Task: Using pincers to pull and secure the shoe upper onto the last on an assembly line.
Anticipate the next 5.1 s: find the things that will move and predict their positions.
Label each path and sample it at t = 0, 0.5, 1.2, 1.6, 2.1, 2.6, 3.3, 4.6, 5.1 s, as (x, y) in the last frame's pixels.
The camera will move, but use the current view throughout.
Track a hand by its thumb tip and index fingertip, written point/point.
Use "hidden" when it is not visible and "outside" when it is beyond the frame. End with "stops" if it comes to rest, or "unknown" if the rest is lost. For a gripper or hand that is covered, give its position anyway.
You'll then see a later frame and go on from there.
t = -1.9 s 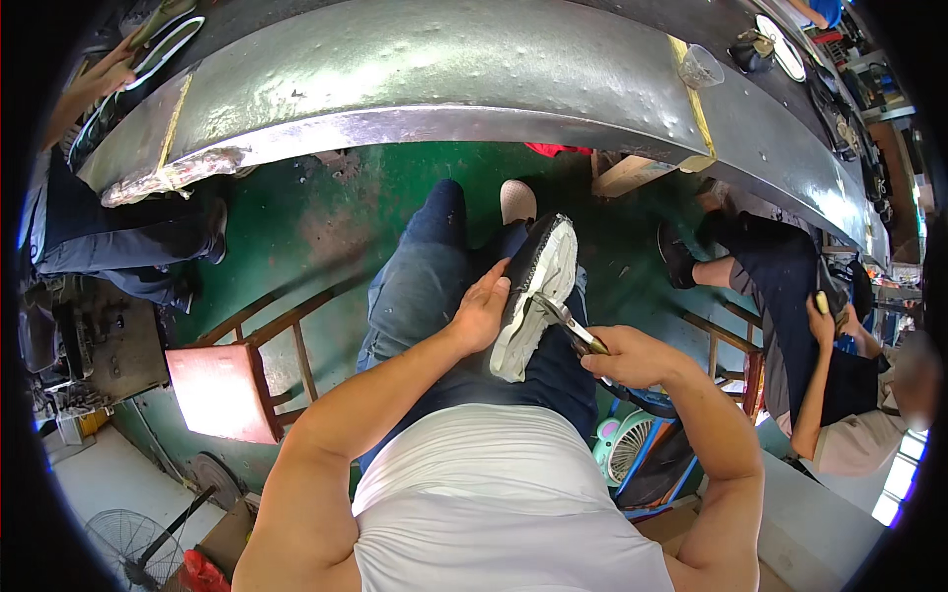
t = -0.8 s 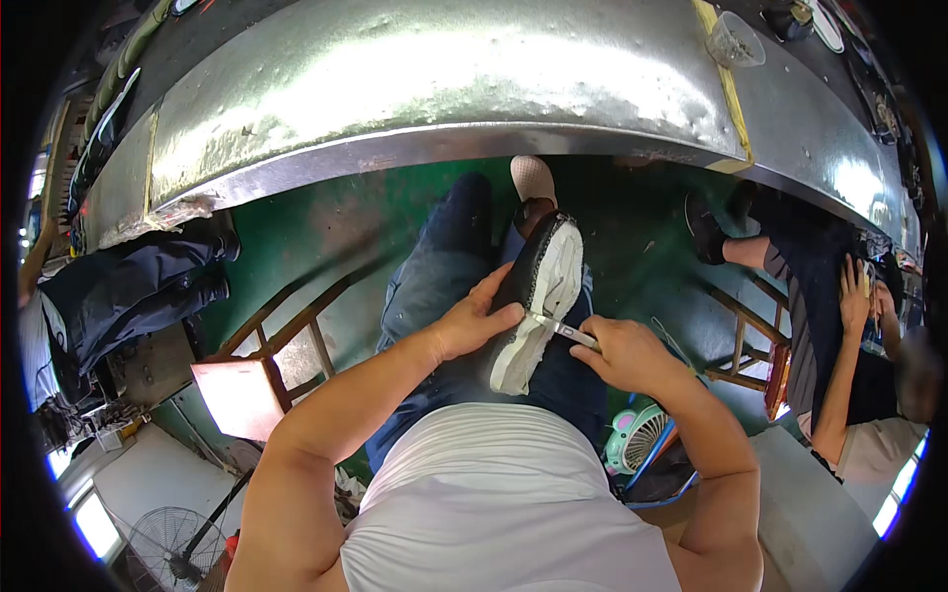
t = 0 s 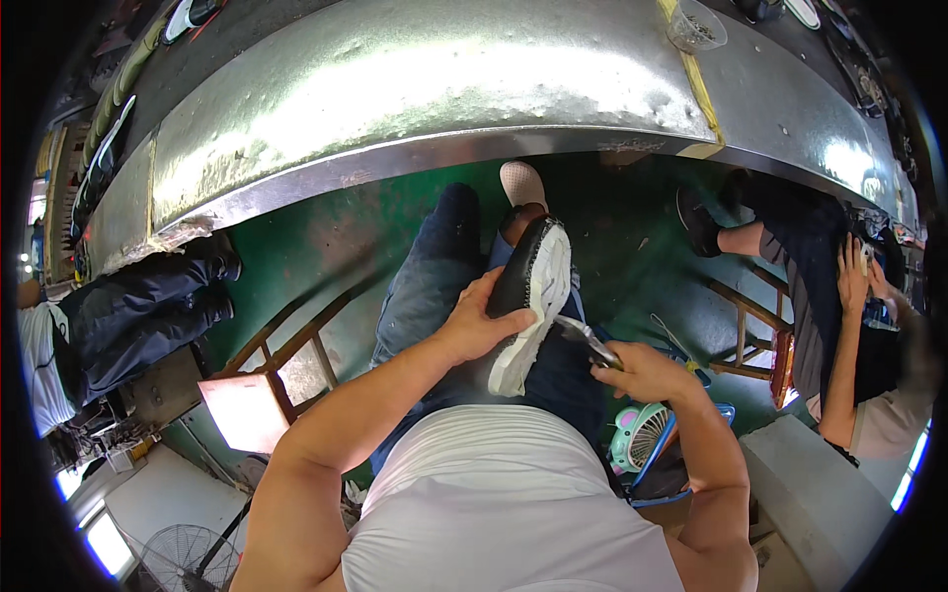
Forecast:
metal lasting pincers: (590, 342) (563, 291) (539, 361) (553, 373) (552, 347) (590, 340) (591, 306) hidden hidden
black shoe on green last: (530, 303) (528, 297) (523, 298) (534, 299) (532, 293) (516, 293) (266, 13) outside outside
left hand: (533, 320)/(508, 270) (536, 308)/(502, 272) (541, 306)/(511, 276) (516, 358)/(491, 289) (521, 349)/(488, 276) (533, 267)/(501, 241) outside outside outside
right hand: (595, 373)/(603, 372) (571, 320)/(584, 321) (554, 385)/(568, 368) (565, 392)/(580, 387) (558, 359)/(576, 355) (593, 338)/(577, 348) (576, 331)/(579, 330) (632, 336)/(627, 351) unknown

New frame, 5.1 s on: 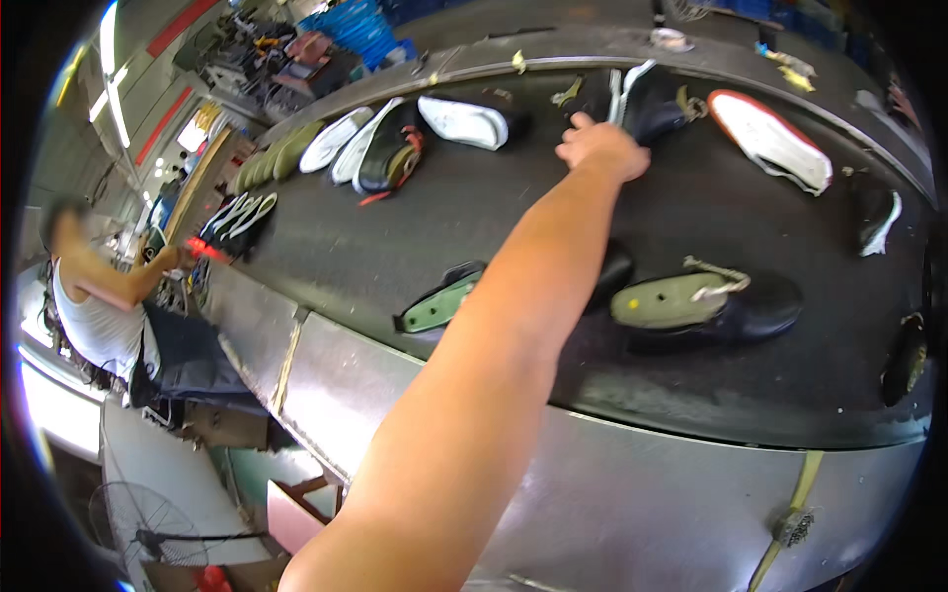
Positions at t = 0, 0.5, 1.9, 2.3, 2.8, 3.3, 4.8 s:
black shoe marked 2: (655, 107) (640, 98) (344, 445) (344, 445) (346, 443) (413, 572) outside
black shoe marked 2: (600, 101) (564, 97) (309, 400) stops
left hand: (651, 159)/(600, 141) (629, 121)/(582, 118) (453, 579)/(445, 570) outside/(377, 559) (384, 476)/(339, 431) (393, 585)/(413, 563) outside

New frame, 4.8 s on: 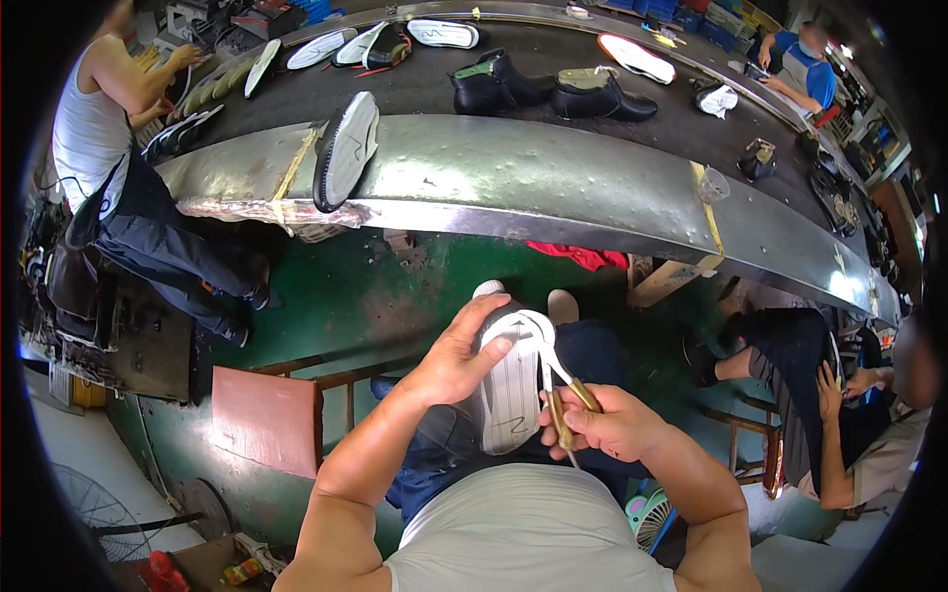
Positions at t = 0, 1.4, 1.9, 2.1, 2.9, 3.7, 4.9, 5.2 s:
metal lasting pincers: (557, 380) (545, 336) (595, 378) (611, 376) (570, 408) (589, 353) (616, 399) (609, 377)
black shoe marked 2: (508, 377) (498, 355) (543, 380) (563, 380) (562, 370) (569, 365) (567, 374) (584, 375)
left hand: (505, 342)/(505, 298) (474, 349)/(473, 333) (515, 406)/(520, 346) (540, 407)/(552, 363) (527, 364)/(522, 360) (563, 388)/(567, 356) (552, 368)/(547, 350) (569, 373)/(566, 365)
right hand: (564, 412)/(545, 405) (519, 378)/(551, 356) (573, 414)/(578, 392) (592, 412)/(600, 396) (584, 436)/(588, 416) (597, 368)/(605, 368) (622, 429)/(622, 417) (623, 407)/(629, 402)

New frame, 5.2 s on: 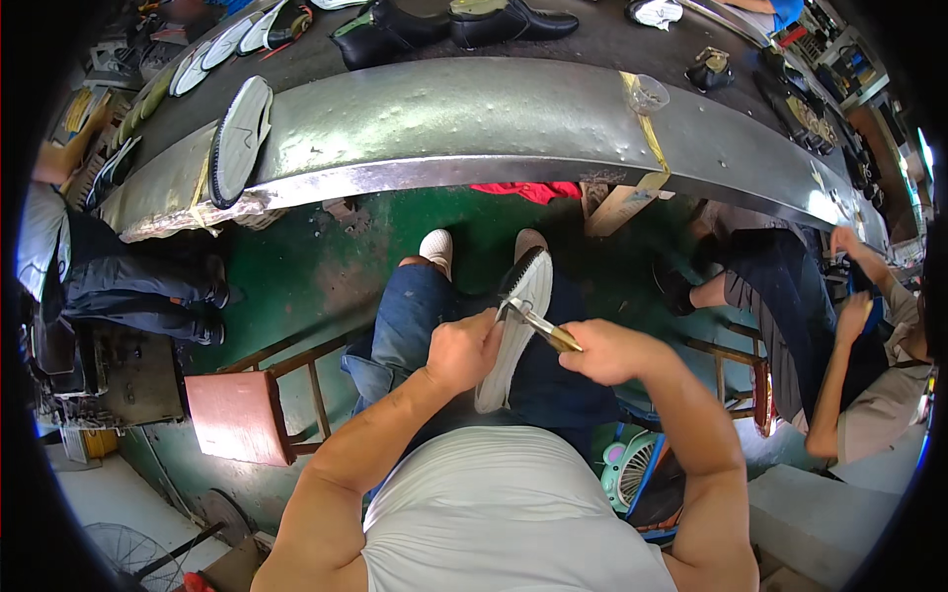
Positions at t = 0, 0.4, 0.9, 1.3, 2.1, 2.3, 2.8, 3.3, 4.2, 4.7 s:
metal lasting pincers: (544, 327) (515, 341) (525, 330) (553, 333) (551, 330) (536, 363) (504, 361) (527, 399) (562, 354) (568, 346)
black shoe marked 2: (512, 329) (496, 323) (498, 326) (499, 327) (496, 332) (499, 329) (492, 329) (505, 331) (478, 303) (616, 22)
left hand: (499, 327)/(496, 318) (482, 298)/(487, 283) (491, 314)/(480, 277) (496, 314)/(507, 286) (500, 317)/(487, 285) (504, 313)/(493, 285) (497, 309)/(481, 286) (498, 353)/(482, 306) (450, 358)/(445, 297) (608, 36)/outside
right hand: (563, 360)/(572, 352) (513, 368)/(518, 358) (527, 364)/(521, 364) (560, 360)/(552, 366) (558, 363)/(565, 365) (558, 388)/(556, 367) (524, 382)/(525, 367) (549, 418)/(553, 409) (564, 371)/(552, 381) (573, 365)/(552, 371)

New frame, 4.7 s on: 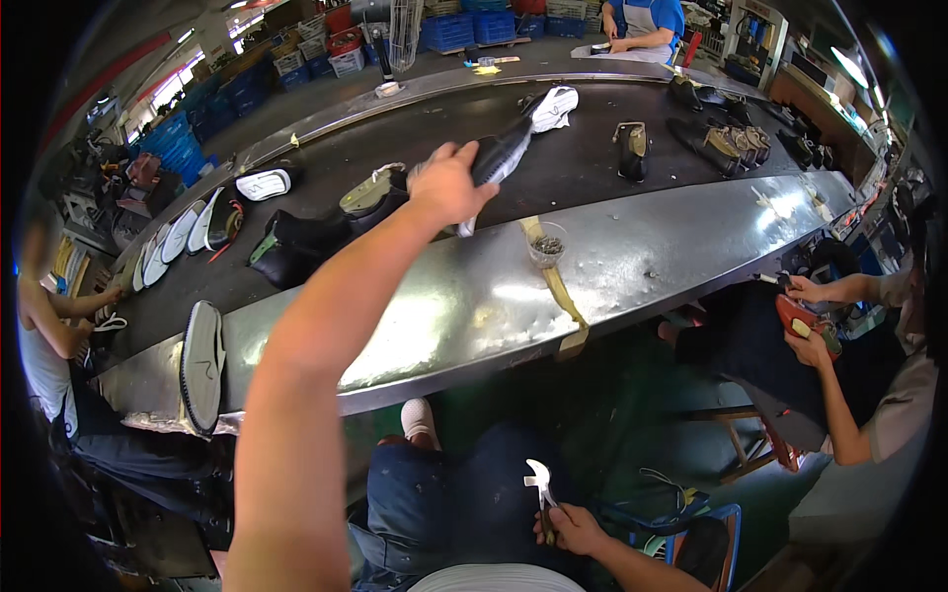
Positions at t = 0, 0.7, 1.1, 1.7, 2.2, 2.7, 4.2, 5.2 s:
metal lasting pincers: (544, 494) (535, 490) (520, 486) (553, 484) (528, 517) (448, 540) (509, 561) (510, 517)
black shoe marked 2: (495, 163) (473, 183) stops
black shoe marked 2: (201, 366) (201, 349) (216, 386) (476, 516) (437, 516) (416, 535) (426, 546) (466, 502)
left hand: (489, 187)/(467, 143) (213, 361)/(174, 334) (219, 423)/(213, 418) (491, 522)/(459, 471) (430, 491)/(413, 434) (397, 518)/(385, 477) (419, 550)/(391, 507) (431, 525)/(425, 473)
right hand: (551, 511)/(535, 519) (545, 500)/(532, 514) (531, 495)/(520, 509) (561, 493)/(544, 505) (528, 549)/(528, 537) (460, 570)/(450, 562) (514, 585)/(508, 575) (492, 530)/(501, 503)

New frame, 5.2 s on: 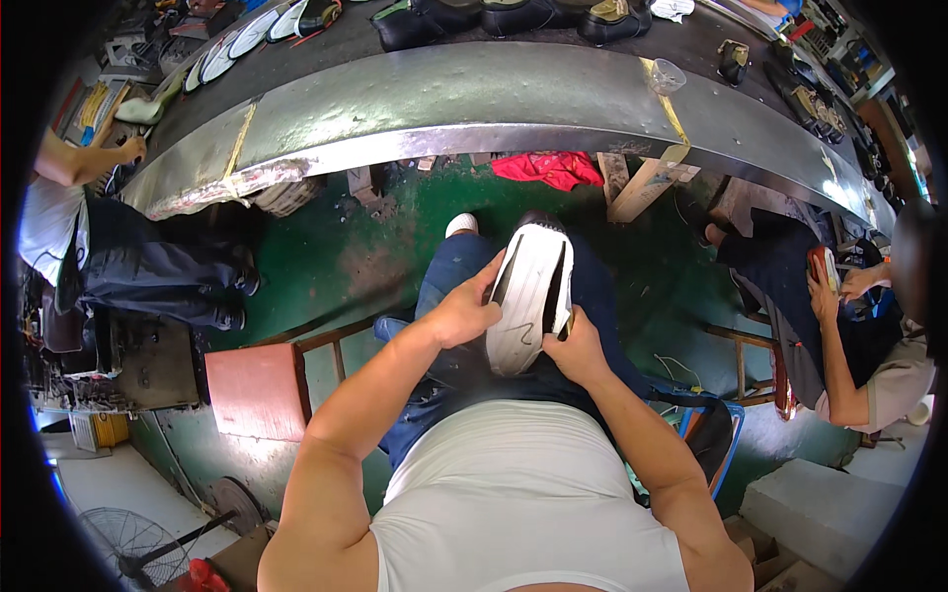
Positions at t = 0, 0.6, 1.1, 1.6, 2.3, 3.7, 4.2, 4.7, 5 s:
metal lasting pincers: (567, 324) (567, 324) (556, 325) (542, 328) (557, 276) (545, 301) (614, 323) (596, 325) (579, 305)
black shoe marked 2: (529, 296) (551, 295) (547, 293) (540, 282) (533, 282) (534, 288) (547, 242) (535, 308) (539, 311)
left hand: (496, 303)/(505, 245) (534, 343)/(523, 285) (532, 347)/(512, 281) (496, 269)/(510, 272) (517, 291)/(509, 251) (518, 317)/(494, 280) (518, 264)/(522, 188) (519, 253)/(539, 272) (517, 267)/(535, 275)
right hand: (547, 334)/(560, 309) (589, 344)/(589, 318) (573, 344)/(574, 331) (547, 349)/(558, 343) (575, 298)/(578, 286) (552, 322)/(567, 325) (599, 356)/(596, 338) (605, 356)/(603, 335) (596, 333)/(595, 309)

